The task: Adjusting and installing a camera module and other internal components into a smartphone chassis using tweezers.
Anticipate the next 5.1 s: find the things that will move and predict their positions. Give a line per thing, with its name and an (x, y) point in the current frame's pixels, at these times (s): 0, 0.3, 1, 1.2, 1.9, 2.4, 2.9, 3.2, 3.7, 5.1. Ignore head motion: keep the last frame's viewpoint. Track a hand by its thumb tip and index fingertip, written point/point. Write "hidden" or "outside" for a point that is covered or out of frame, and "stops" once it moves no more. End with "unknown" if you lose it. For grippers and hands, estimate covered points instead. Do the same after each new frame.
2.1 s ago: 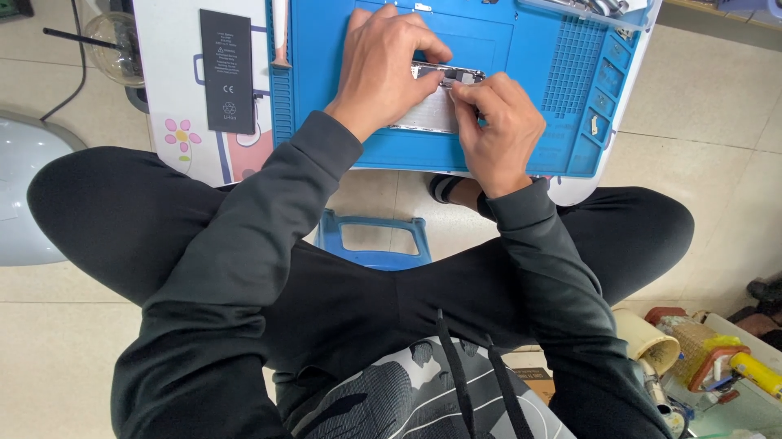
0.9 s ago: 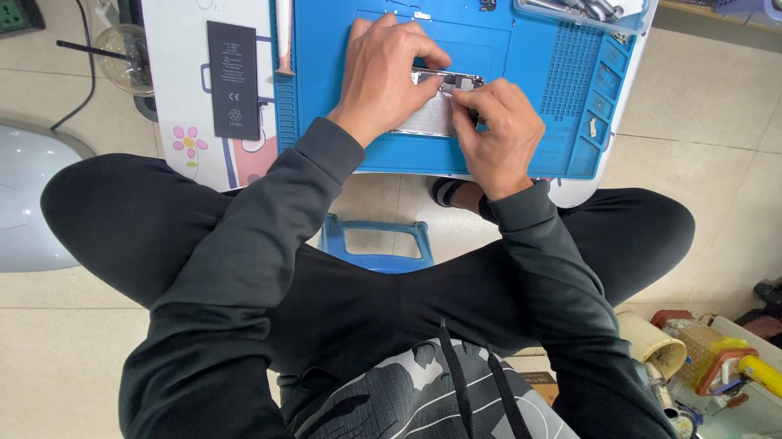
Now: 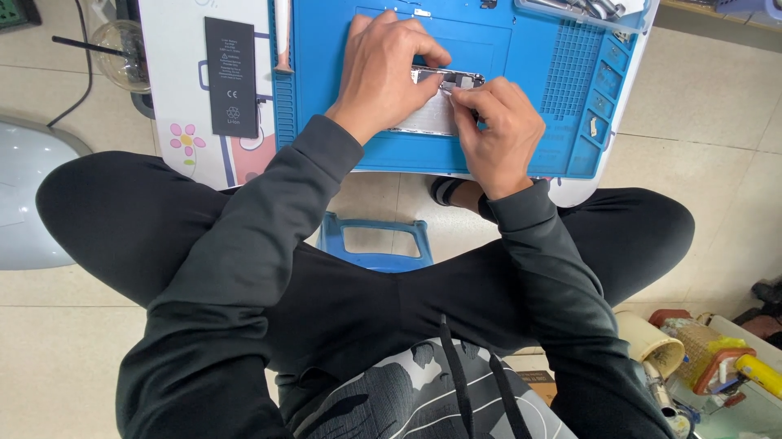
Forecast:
metal tweezers: (448, 93) (449, 93) (448, 93) (448, 93) (448, 92) hidden hidden hidden (562, 82) (475, 89)
left hand: (442, 70)/(445, 67) (445, 73)/(446, 67) (444, 73)/(445, 67) (443, 72)/(444, 69) (431, 80)/(434, 78) (449, 146)/(443, 95) (449, 145)/(444, 93) (448, 148)/(444, 91) (449, 147)/(442, 91) (449, 146)/(434, 103)
right hand: (458, 91)/(457, 96) (457, 89)/(457, 96) (457, 89)/(455, 98) (457, 90)/(456, 97) (458, 86)/(463, 109) (456, 87)/(460, 112) (456, 86)/(459, 110) (459, 86)/(460, 107) (607, 56)/(555, 68) (452, 77)/(457, 89)

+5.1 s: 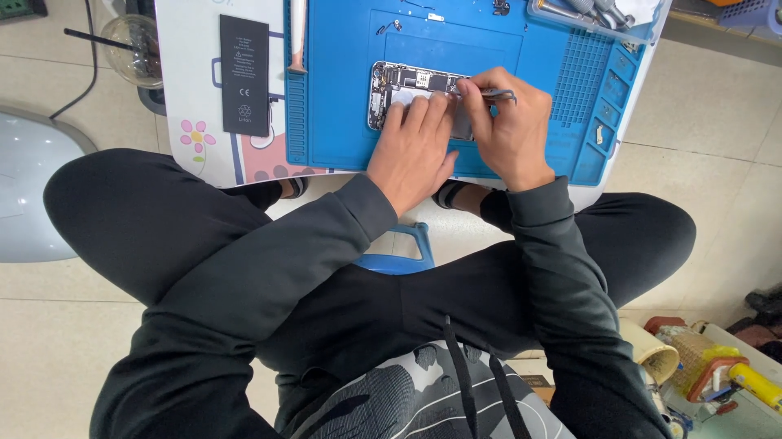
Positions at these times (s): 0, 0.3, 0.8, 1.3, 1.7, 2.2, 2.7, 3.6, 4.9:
metal tweezers: (486, 94) (482, 90) (496, 83) (490, 86) (485, 87) (522, 78) (611, 79) (482, 83) (497, 74)
left hand: (456, 149)/(443, 106) (457, 150)/(441, 105) (456, 149)/(443, 100) (456, 149)/(443, 100) (455, 150)/(441, 102) (457, 149)/(450, 92) (457, 153)/(448, 93) (431, 95)/(444, 94) (450, 78)/(449, 71)
right hand: (464, 81)/(468, 93) (458, 76)/(467, 95) (473, 68)/(469, 92) (465, 73)/(465, 90) (458, 75)/(464, 92) (505, 58)/(486, 87) (620, 56)/(574, 82) (463, 92)/(461, 74) (463, 91)/(497, 56)

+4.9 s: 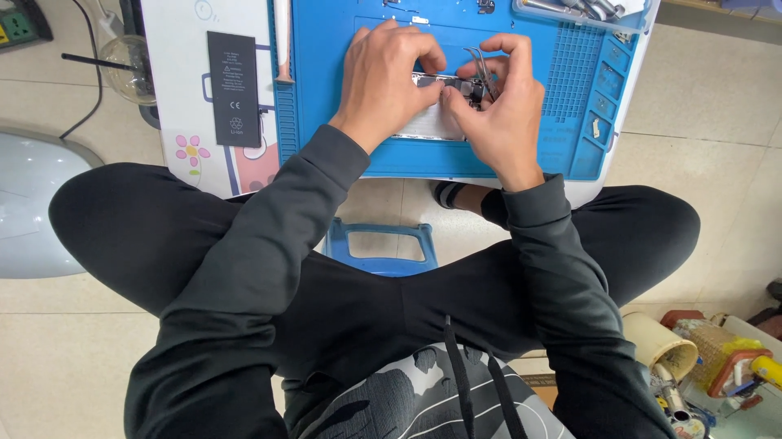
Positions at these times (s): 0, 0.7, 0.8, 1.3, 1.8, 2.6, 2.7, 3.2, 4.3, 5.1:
metal tweezers: (484, 73) (456, 96) stops
right hand: (451, 91)/(482, 55) (463, 101)/(457, 94) (461, 102)/(455, 97) stops

